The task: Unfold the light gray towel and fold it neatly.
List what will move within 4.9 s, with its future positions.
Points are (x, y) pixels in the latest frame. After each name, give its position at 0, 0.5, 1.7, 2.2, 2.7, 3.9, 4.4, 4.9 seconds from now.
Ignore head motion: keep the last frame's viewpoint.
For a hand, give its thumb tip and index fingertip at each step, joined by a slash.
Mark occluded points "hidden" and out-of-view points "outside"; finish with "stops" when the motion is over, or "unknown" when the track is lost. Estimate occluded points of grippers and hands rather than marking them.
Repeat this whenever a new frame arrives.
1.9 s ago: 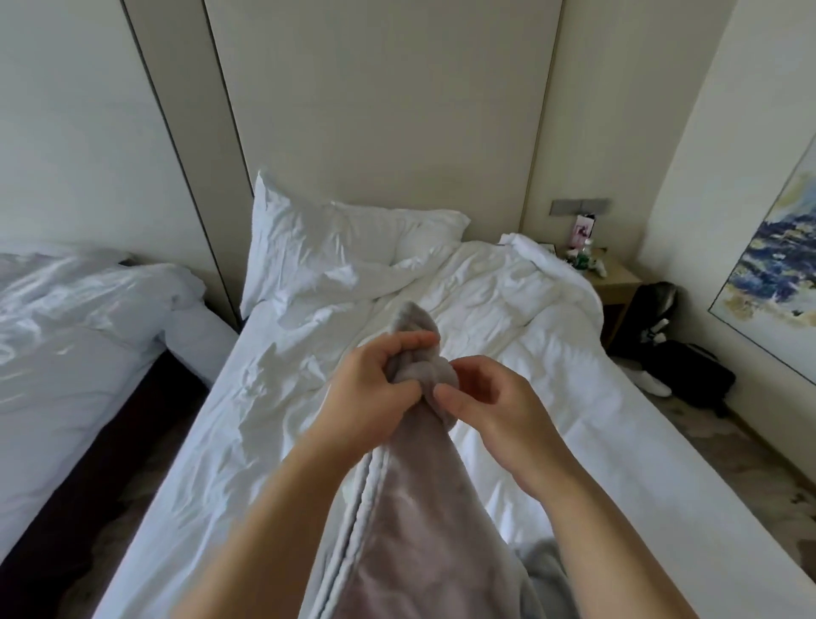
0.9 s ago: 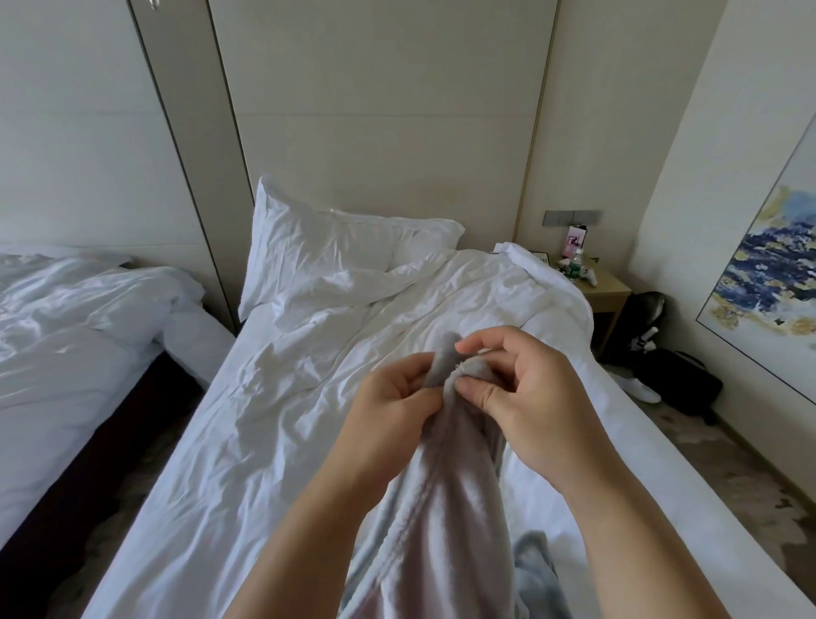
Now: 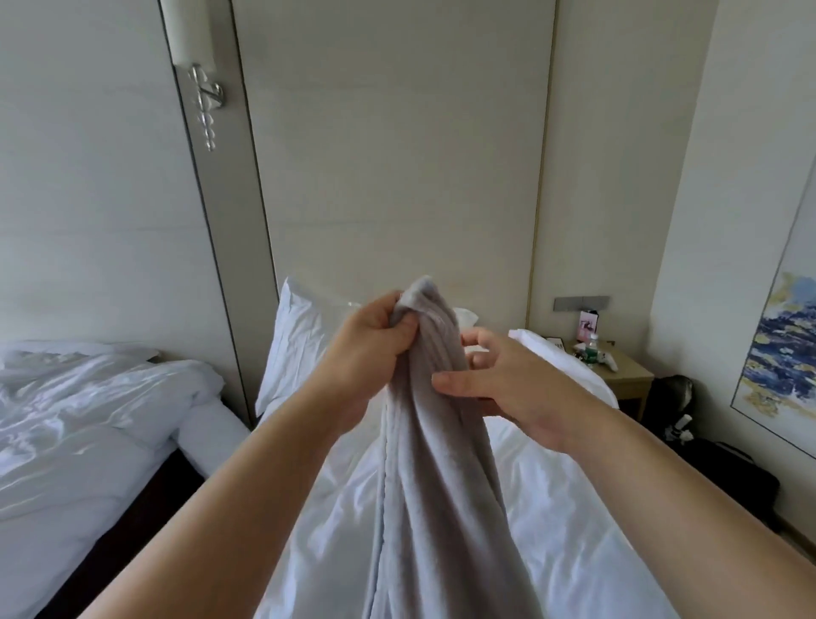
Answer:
light gray towel: (440, 485) (382, 377) (384, 428) (376, 481) (459, 442) (486, 483) (459, 493) (444, 499)
left hand: (412, 319)/(439, 318) (317, 178)/(338, 164) (353, 222)/(366, 231) (236, 246)/(255, 250) (240, 296)/(248, 308) (335, 326)/(331, 335) unknown
right hand: (425, 385)/(434, 349) (430, 434)/(397, 411) (386, 355)/(373, 336) (530, 495)/(530, 508) (675, 302)/(669, 296) (666, 327)/(642, 325) unknown

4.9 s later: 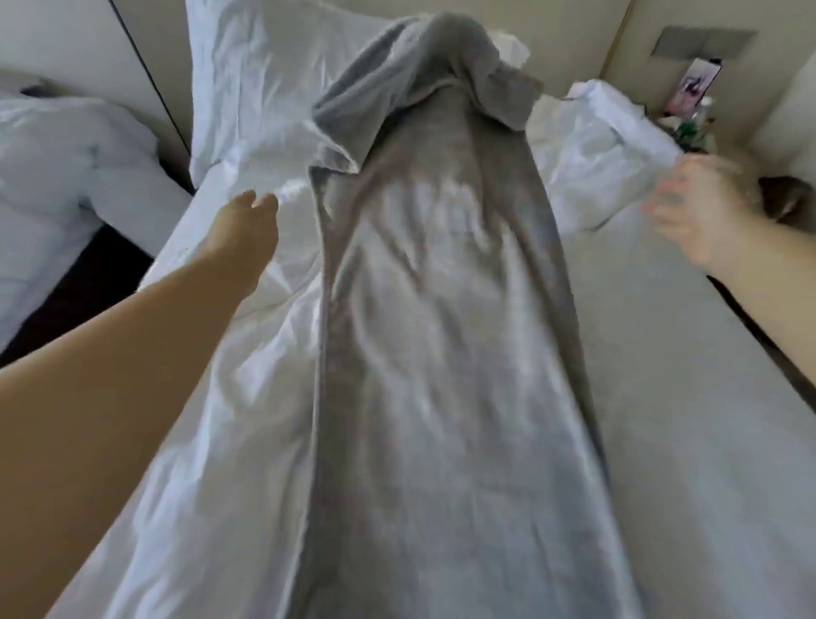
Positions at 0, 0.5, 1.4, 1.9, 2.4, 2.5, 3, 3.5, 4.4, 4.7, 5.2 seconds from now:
light gray towel: (446, 357) (445, 442) outside (450, 520) (460, 583) (457, 586) outside hidden hidden hidden outside
left hand: (270, 195)/(276, 205) (332, 469)/(321, 493) outside outside outside outside outside unknown
right hand: (678, 173)/(666, 169) (568, 507)/(565, 516) outside outside outside outside outside unknown

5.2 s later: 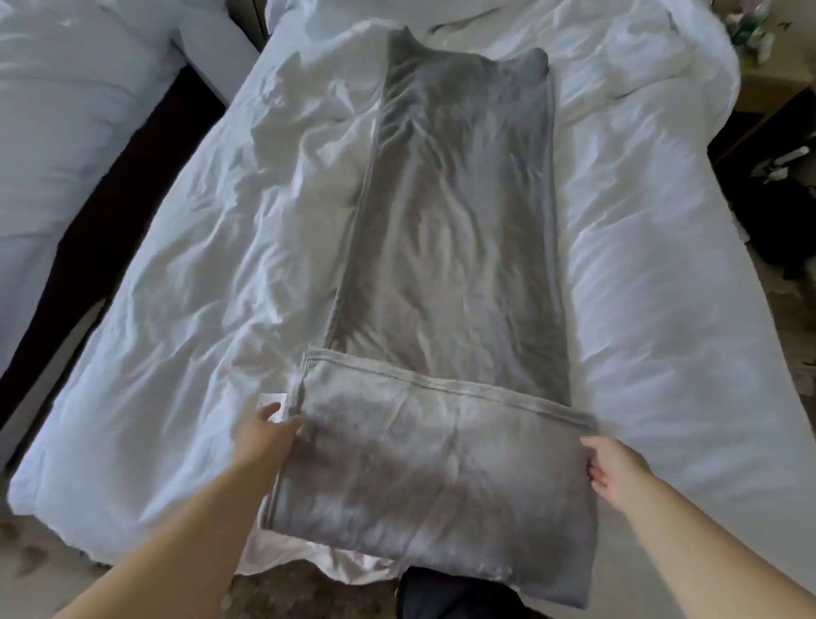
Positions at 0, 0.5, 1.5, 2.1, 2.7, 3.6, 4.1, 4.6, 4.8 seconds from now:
light gray towel: (453, 313) (448, 333) outside (395, 551) (426, 354) (400, 443) outside (358, 575) (384, 488)
left hand: (299, 418)/(280, 404) (302, 501)/(300, 513) outside (147, 612)/outside (272, 541)/(258, 544) (181, 533)/(206, 521) outside outside/(125, 609) (167, 497)/(172, 491)
right hand: (577, 442)/(580, 448) (551, 543)/(552, 554) outside outside (519, 565)/(512, 576) (623, 617)/(626, 607) outside outside (615, 566)/(598, 563)

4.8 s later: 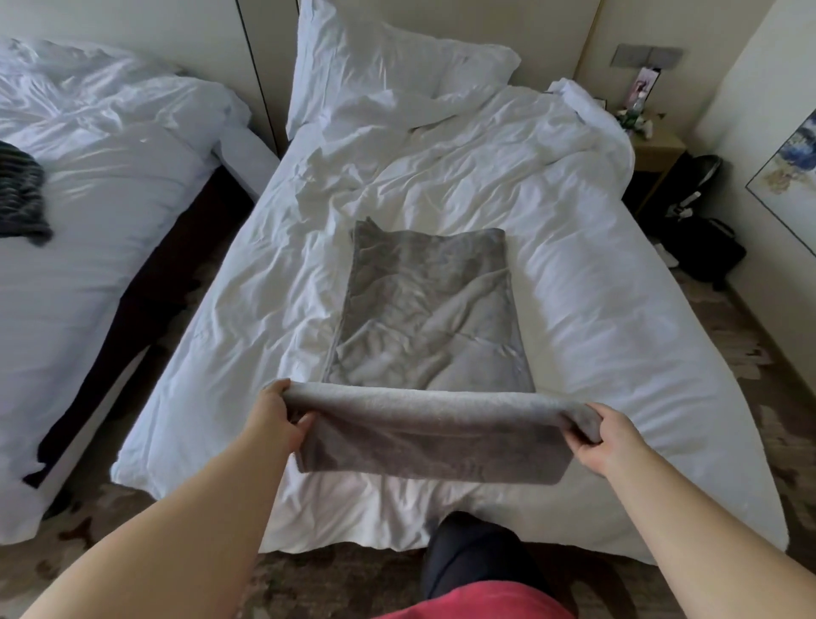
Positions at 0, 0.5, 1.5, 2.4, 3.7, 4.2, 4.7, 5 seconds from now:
light gray towel: (431, 364) (432, 346) (437, 333) (441, 453) (435, 365) (434, 395) (425, 447) (434, 386)
left hand: (298, 376)/(296, 380) (321, 379)/(323, 391) (328, 398)/(325, 409) (293, 513)/(288, 529) (350, 429)/(351, 442) (327, 447)/(324, 452) (306, 491)/(306, 497) (315, 377)/(317, 374)
right hand: (580, 399)/(571, 403) (530, 384)/(528, 402) (541, 406)/(540, 416) (600, 551)/(601, 567) (535, 442)/(527, 463) (556, 449)/(555, 455) (561, 503)/(558, 512) (550, 363)/(549, 363)

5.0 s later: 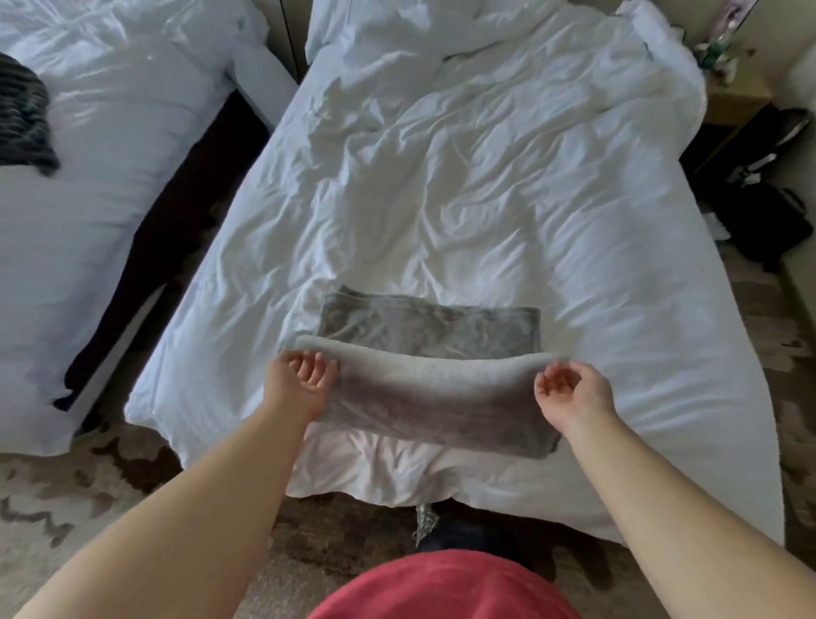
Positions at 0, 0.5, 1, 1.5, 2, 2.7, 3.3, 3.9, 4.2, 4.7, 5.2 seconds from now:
light gray towel: (431, 376) (431, 366) (432, 384) (433, 364) (428, 348) (438, 369) (427, 364) (449, 364) stops
left hand: (309, 353)/(311, 350) (347, 345)/(342, 336) (396, 347)/(390, 325) (388, 298)/(364, 287) (384, 276)/(384, 269) (390, 321)/(377, 304) (394, 317)/(383, 302) (373, 317)/(375, 298) (355, 322)/(356, 301) (355, 320)/(358, 301) (364, 322)/(362, 304)
right hand: (562, 361)/(560, 363) (514, 371)/(514, 374) (466, 360)/(482, 333) (472, 322)/(491, 305) (437, 297)/(438, 277) (414, 326)/(418, 304) (486, 325)/(497, 307) (382, 318)/(382, 297) (382, 321)/(385, 302) (381, 321)/(384, 298) (432, 320)/(443, 300)

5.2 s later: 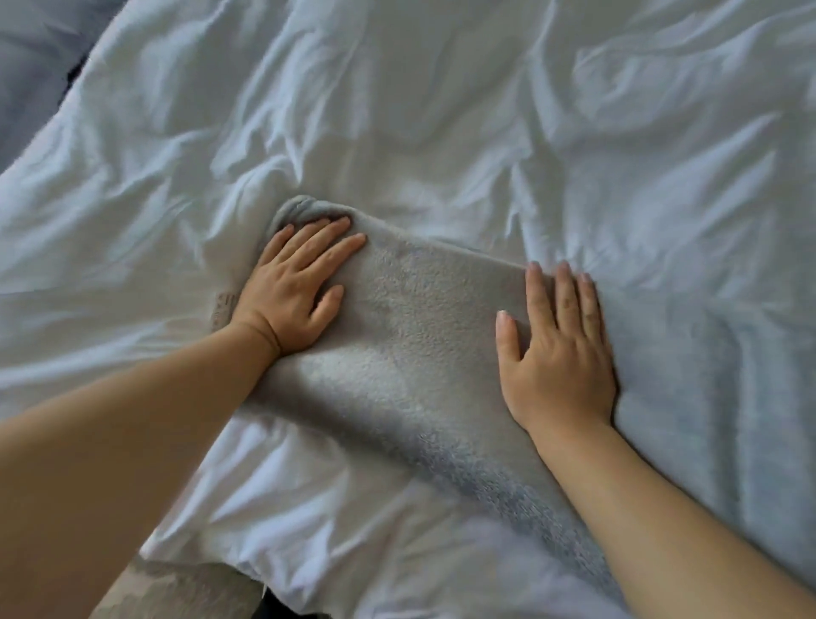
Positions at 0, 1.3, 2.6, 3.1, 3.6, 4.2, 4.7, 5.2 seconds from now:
light gray towel: (523, 396) (486, 385) (597, 488) outside outside (670, 546) (630, 447) (521, 392)
left hand: (345, 284)/(355, 241) outside/(538, 552) outside outside unknown
right hand: (504, 313)/(537, 264) outside outside outside outside outside outside/(798, 331) (557, 172)/(560, 158)

